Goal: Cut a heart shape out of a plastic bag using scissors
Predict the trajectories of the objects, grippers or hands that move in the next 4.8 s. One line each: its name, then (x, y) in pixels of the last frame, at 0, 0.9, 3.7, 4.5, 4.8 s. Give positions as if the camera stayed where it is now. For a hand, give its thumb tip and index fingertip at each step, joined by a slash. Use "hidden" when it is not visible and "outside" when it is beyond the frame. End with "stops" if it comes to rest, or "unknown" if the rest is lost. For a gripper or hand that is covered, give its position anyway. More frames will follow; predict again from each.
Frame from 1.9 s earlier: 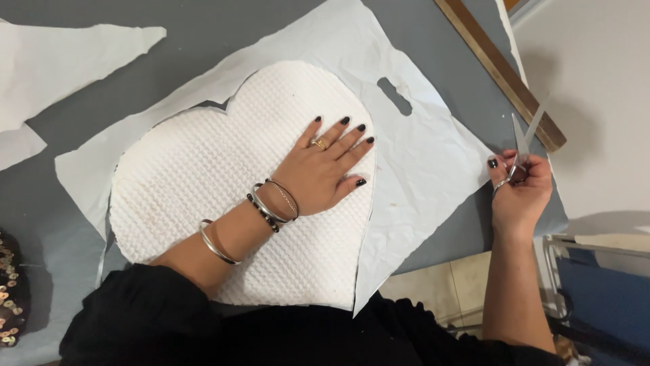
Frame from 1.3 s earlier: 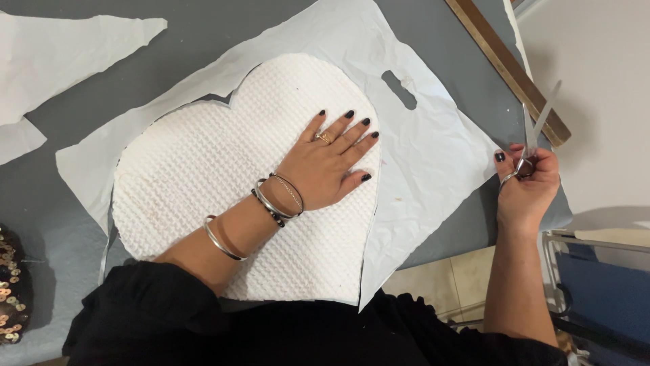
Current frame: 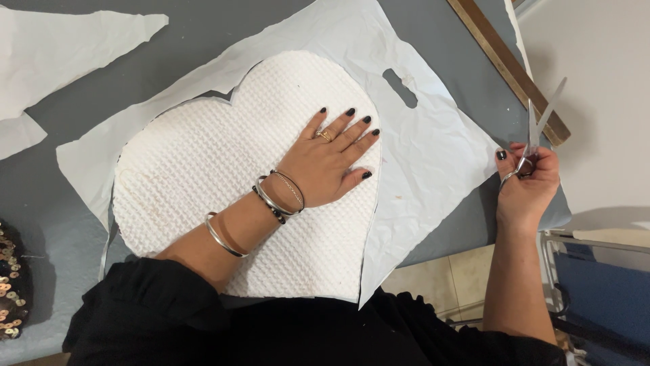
metal scissors: (532, 143) (545, 138) outside (443, 97) (443, 97)
white quilted heart with printed plastic side: (252, 184) (252, 184) (252, 184) (251, 206) (247, 213)
white plastic bag with handle hole: (413, 135) (419, 129) outside outside outside
left hand: (367, 170)/(375, 134) (366, 166)/(373, 124) outside (291, 290)/(298, 275) (290, 281)/(293, 268)
right hand: (501, 153)/(523, 152) (518, 149)/(539, 148) outside (363, 332)/(333, 277) (351, 285)/(332, 266)

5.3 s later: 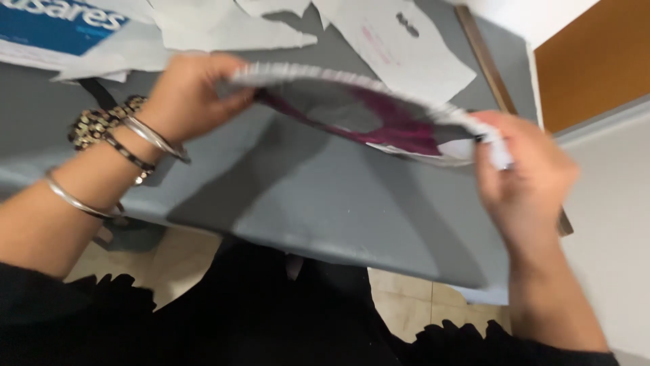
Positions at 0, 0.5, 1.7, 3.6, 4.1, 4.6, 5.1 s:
white quilted heart with printed plastic side: (366, 112) (340, 85) (335, 154) (362, 139) stops
white plastic bag with handle hole: (396, 51) (396, 51) (396, 51) outside (277, 143) (271, 153) (275, 151)
left hand: (251, 93)/(251, 80) (370, 9)/(376, 14) (328, 245)/(336, 209) (227, 43)/(262, 49) (237, 120)/(206, 61) (224, 131)/(214, 88) (228, 130)/(217, 82)
right hand: (487, 132)/(476, 121) (428, 192)/(434, 159) (399, 221)/(422, 187) (322, 82)/(329, 69) (317, 230)/(307, 228) (330, 245)/(317, 238) (342, 248)/(331, 241)

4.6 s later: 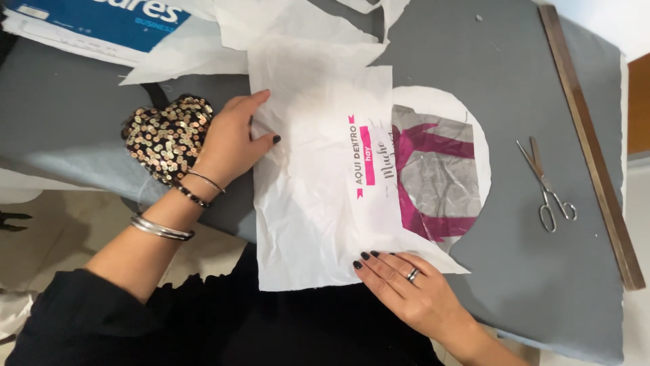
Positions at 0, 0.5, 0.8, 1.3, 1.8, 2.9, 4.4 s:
white plastic bag with handle hole: (320, 171) (322, 170) (330, 169) (331, 110) (321, 168) (320, 177) (331, 180)
left hand: (272, 137)/(267, 92) (276, 137)/(270, 86) (283, 138)/(276, 85) (277, 128)/(271, 80) (268, 123)/(267, 70) (331, 277)/(354, 257) (337, 291)/(360, 265)
right hand: (373, 280)/(359, 270) (384, 283)/(373, 274) (395, 280)/(381, 274) (482, 163)/(460, 162) (385, 284)/(374, 274) (403, 295)/(412, 276) (436, 284)/(418, 273)

